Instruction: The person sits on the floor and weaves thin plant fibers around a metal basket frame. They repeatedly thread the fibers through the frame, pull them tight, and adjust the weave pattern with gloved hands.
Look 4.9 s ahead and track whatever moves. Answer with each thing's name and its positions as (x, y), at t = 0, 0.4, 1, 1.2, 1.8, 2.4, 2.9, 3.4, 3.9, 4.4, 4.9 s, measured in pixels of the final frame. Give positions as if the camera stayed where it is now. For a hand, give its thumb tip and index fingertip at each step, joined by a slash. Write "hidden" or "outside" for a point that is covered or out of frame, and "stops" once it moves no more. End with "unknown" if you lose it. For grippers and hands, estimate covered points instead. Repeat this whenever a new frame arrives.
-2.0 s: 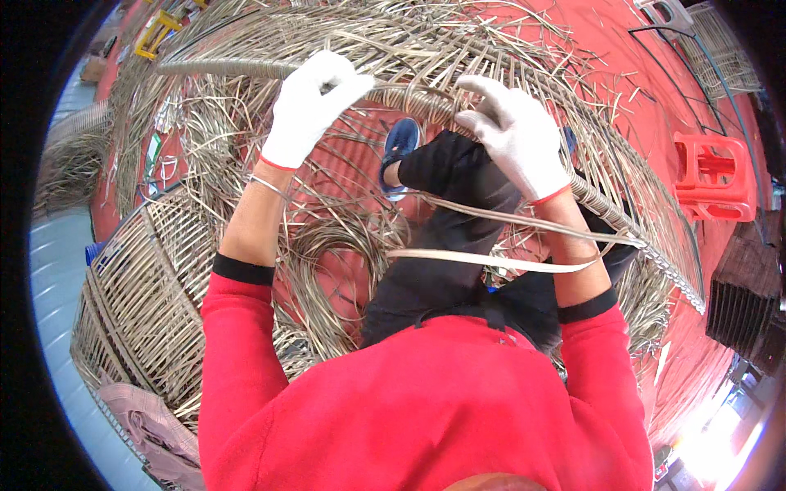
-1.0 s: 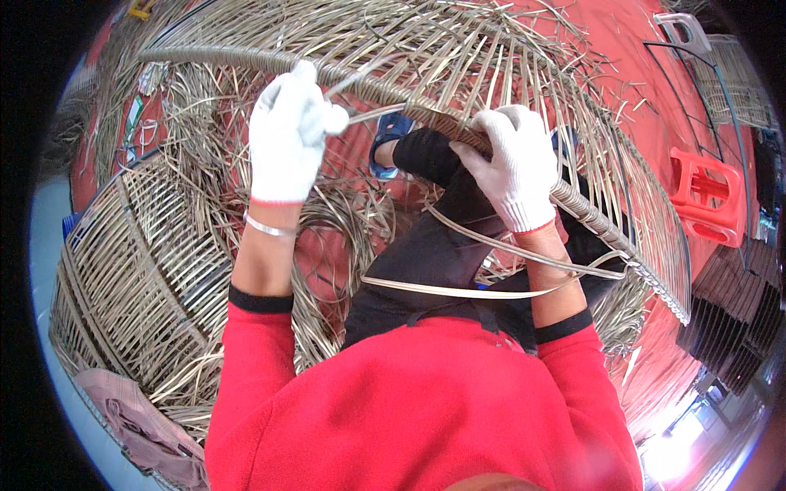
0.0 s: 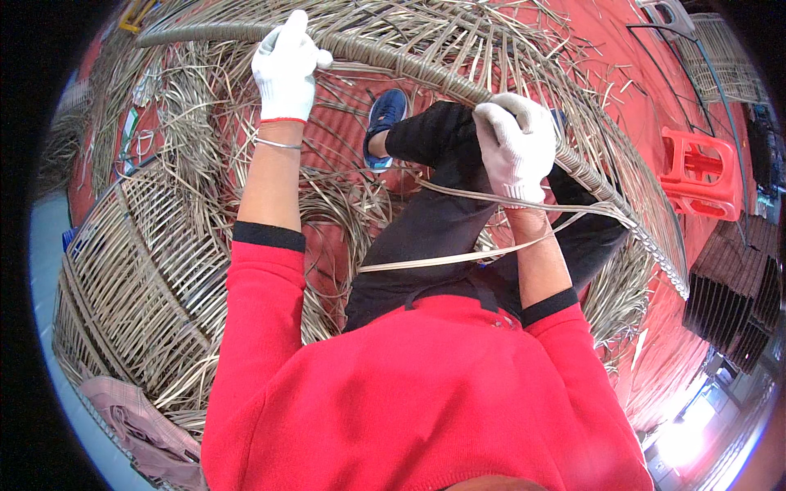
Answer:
curved woven basket frame panel: (436, 52) (443, 48) (489, 40) (498, 53) (481, 54) (484, 58) (490, 64) (486, 64) (462, 47) (474, 58) (509, 74)
thin fiber strip: (362, 69) (363, 68) (363, 31) (390, 51) hidden hidden hidden hidden hidden hidden hidden
left hand: (298, 19)/(303, 32) (300, 20)/(298, 37) outside (347, 12)/outside (410, 78)/(437, 50) (405, 77)/(437, 51) (427, 94)/(449, 57) (428, 102)/(465, 59) (440, 104)/(415, 29) (436, 100)/(464, 72) (448, 111)/(461, 62)
right hand: (481, 115)/(484, 110) (480, 116)/(486, 103) (541, 125)/(547, 84) (537, 135)/(546, 97) (519, 131)/(529, 100) (513, 130)/(526, 96) (512, 133)/(525, 100) (512, 130)/(520, 104) (517, 133)/(521, 106) (515, 131)/(519, 105) (544, 155)/(564, 122)

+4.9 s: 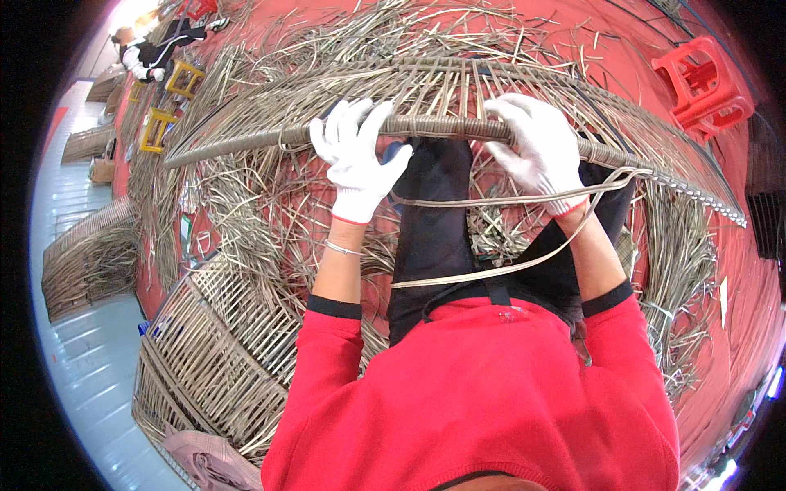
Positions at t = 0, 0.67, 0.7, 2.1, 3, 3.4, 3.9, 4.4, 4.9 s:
curved woven basket frame panel: (430, 96) (473, 96) (474, 97) (455, 89) (435, 96) (478, 98) (490, 98) (499, 96) (508, 98)
left hand: (408, 147)/(391, 107) (429, 142)/(431, 110) (429, 142)/(431, 109) (466, 142)/(466, 106) (478, 145)/(473, 104) (477, 143)/(481, 116) (473, 146)/(478, 117) (476, 147)/(477, 117) (477, 154)/(481, 121)
right hand: (495, 145)/(490, 108) (484, 217)/(485, 196) (485, 215)/(486, 195) (484, 145)/(478, 118) (489, 142)/(490, 124) (479, 157)/(474, 154) (485, 118)/(467, 121) (475, 129)/(459, 117) (533, 171)/(522, 177)

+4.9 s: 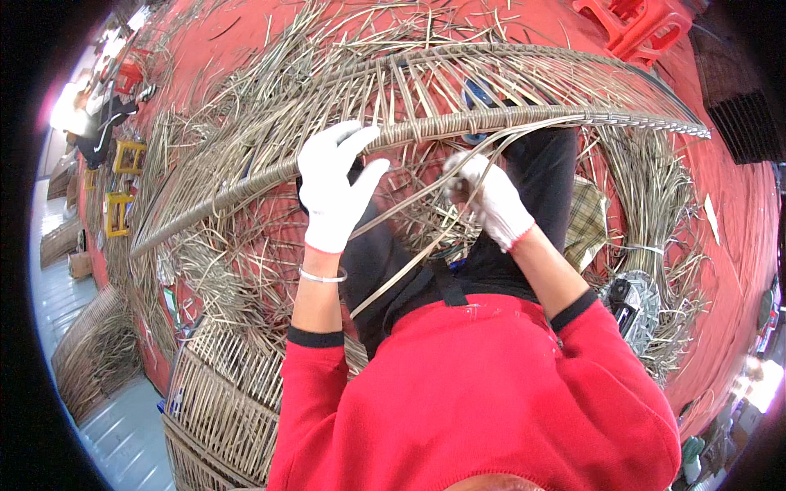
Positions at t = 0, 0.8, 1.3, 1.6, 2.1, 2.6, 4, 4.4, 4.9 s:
curved woven basket frame panel: (399, 96) (415, 89) (434, 76) (437, 76) (436, 78) (434, 72) (411, 74) (462, 71) (468, 78)
pair of long flat fiber strips: (467, 178) (459, 158) (450, 175) (454, 177) (450, 172) (456, 173) (453, 160) (466, 169) (452, 80)
left hand: (385, 164)/(377, 131) (420, 146)/(421, 135) (450, 135)/(464, 106) (448, 135)/(464, 105) (451, 135)/(460, 104) (449, 104)/(454, 103) (459, 118)/(449, 99) (474, 123)/(466, 95) (460, 52)/(460, 63)
right hand: (454, 159)/(446, 168) (476, 141)/(477, 138) (465, 127)/(453, 118) (470, 116)/(456, 104) (462, 135)/(453, 127) (462, 147)/(466, 136) (459, 151)/(463, 138) (544, 135)/(550, 121) (513, 143)/(515, 131)

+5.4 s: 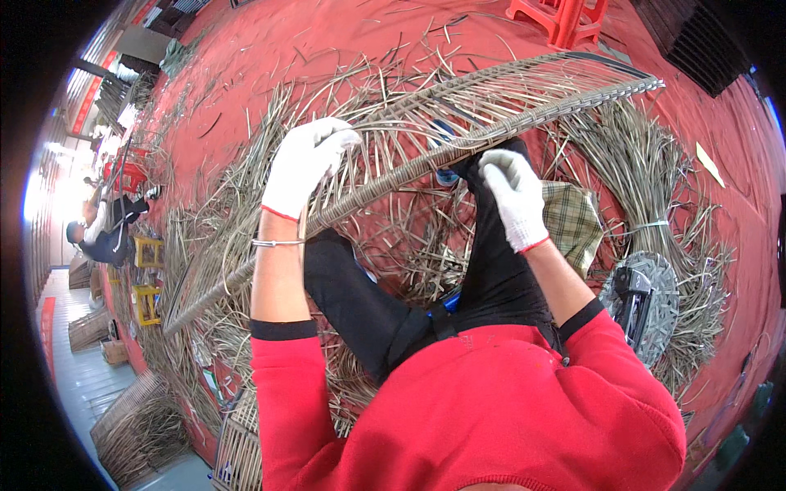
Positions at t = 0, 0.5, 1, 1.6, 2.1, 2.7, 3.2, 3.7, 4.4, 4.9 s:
curved woven basket frame panel: (387, 142) (365, 155) (360, 156) (366, 149) (364, 153) (351, 164) (338, 168) (341, 171) (338, 180) (321, 178)
pair of long flat fiber strips: (362, 126) (282, 162) (403, 198) (359, 72) (424, 128) (414, 137) (347, 146) (366, 136) (354, 126) (371, 157)
left hand: (348, 138)/(354, 145) (262, 159)/(253, 155) (416, 211)/(403, 184) (287, 65)/(291, 59) (423, 138)/(419, 141) (425, 136)/(426, 138) (399, 111)/(408, 110) (395, 149)/(402, 138) (354, 141)/(352, 108) (368, 170)/(374, 131)
right hand: (487, 167)/(485, 157) (459, 128)/(459, 123) (469, 48)/(470, 31) (441, 120)/(451, 129) (439, 135)/(449, 128) (441, 137)/(433, 143) (418, 122)/(422, 127) (418, 152)/(425, 147) (373, 147)/(385, 151) (378, 160)/(381, 167)

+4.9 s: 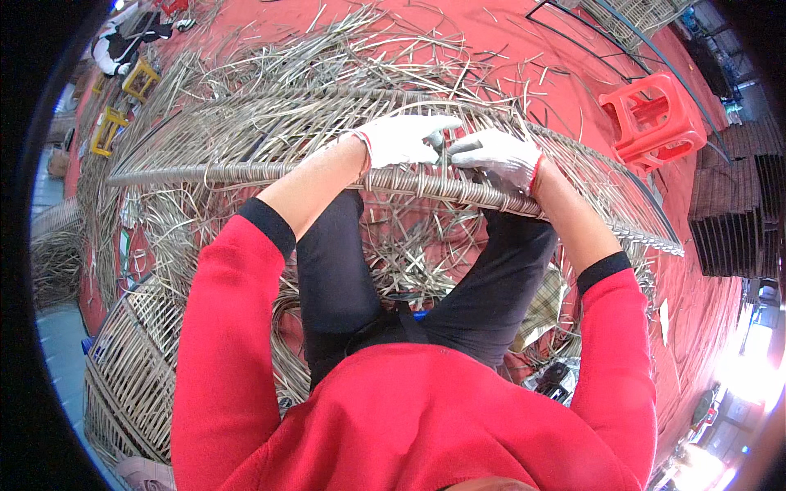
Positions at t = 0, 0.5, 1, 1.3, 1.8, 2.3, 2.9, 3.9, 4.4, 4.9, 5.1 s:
curved woven basket frame panel: (387, 133) (372, 139) (357, 131) (351, 132) (353, 135) (338, 135) (336, 134) (314, 133) (321, 135) stops
pair of long flat fiber strips: (442, 147) (414, 114) (404, 148) (406, 127) (349, 157) (364, 45) (363, 132) (324, 108) (331, 135) (319, 139) (322, 140)
left hand: (431, 156)/(460, 125) (408, 118)/(419, 110) (389, 159)/(424, 119) (399, 132)/(418, 116) (356, 133)/(362, 123) (316, 19)/(313, 18) (350, 140)/(374, 111) (313, 103)/(337, 75) (317, 136)/(330, 118) (314, 130)/(326, 111) (315, 124)/(321, 119)
right hand: (452, 158)/(445, 163) (409, 141)/(415, 150) (418, 164)/(410, 165) (413, 139)/(421, 140) (371, 149)/(381, 153) (371, 151)/(373, 149) (371, 150)/(359, 149) (335, 136)/(334, 134) (342, 138)/(352, 137) (328, 155)/(322, 156) (325, 149)/(323, 150)

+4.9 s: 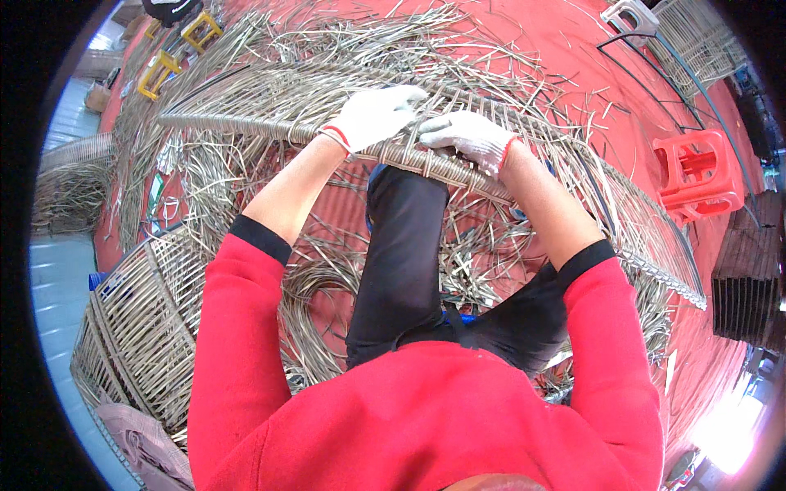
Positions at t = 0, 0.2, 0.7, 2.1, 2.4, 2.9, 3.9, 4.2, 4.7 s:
curved woven basket frame panel: (418, 120) (418, 119) (412, 120) (436, 126) (492, 145) (531, 159) (560, 163) (562, 171) (562, 181)
pair of long flat fiber strips: (414, 126) (417, 128) (380, 95) (264, 85) (257, 82) (239, 38) (626, 186) (633, 190) (610, 198)
left hand: (410, 116)/(423, 100) (412, 110)/(416, 107) (374, 86)/(379, 76) (192, 44)/(214, 23) (184, 45)/(180, 31) (134, 29)/(129, 23) (585, 196)/(580, 194) (576, 233)/(579, 224) (534, 238)/(545, 238)
right hand: (424, 144)/(415, 144) (423, 138)/(417, 138) (387, 119)/(390, 120) (554, 136)/(542, 128) (620, 207)/(616, 201) (606, 224)/(604, 209) (617, 211)/(610, 204) (615, 212)/(615, 202) (593, 239)/(622, 217)

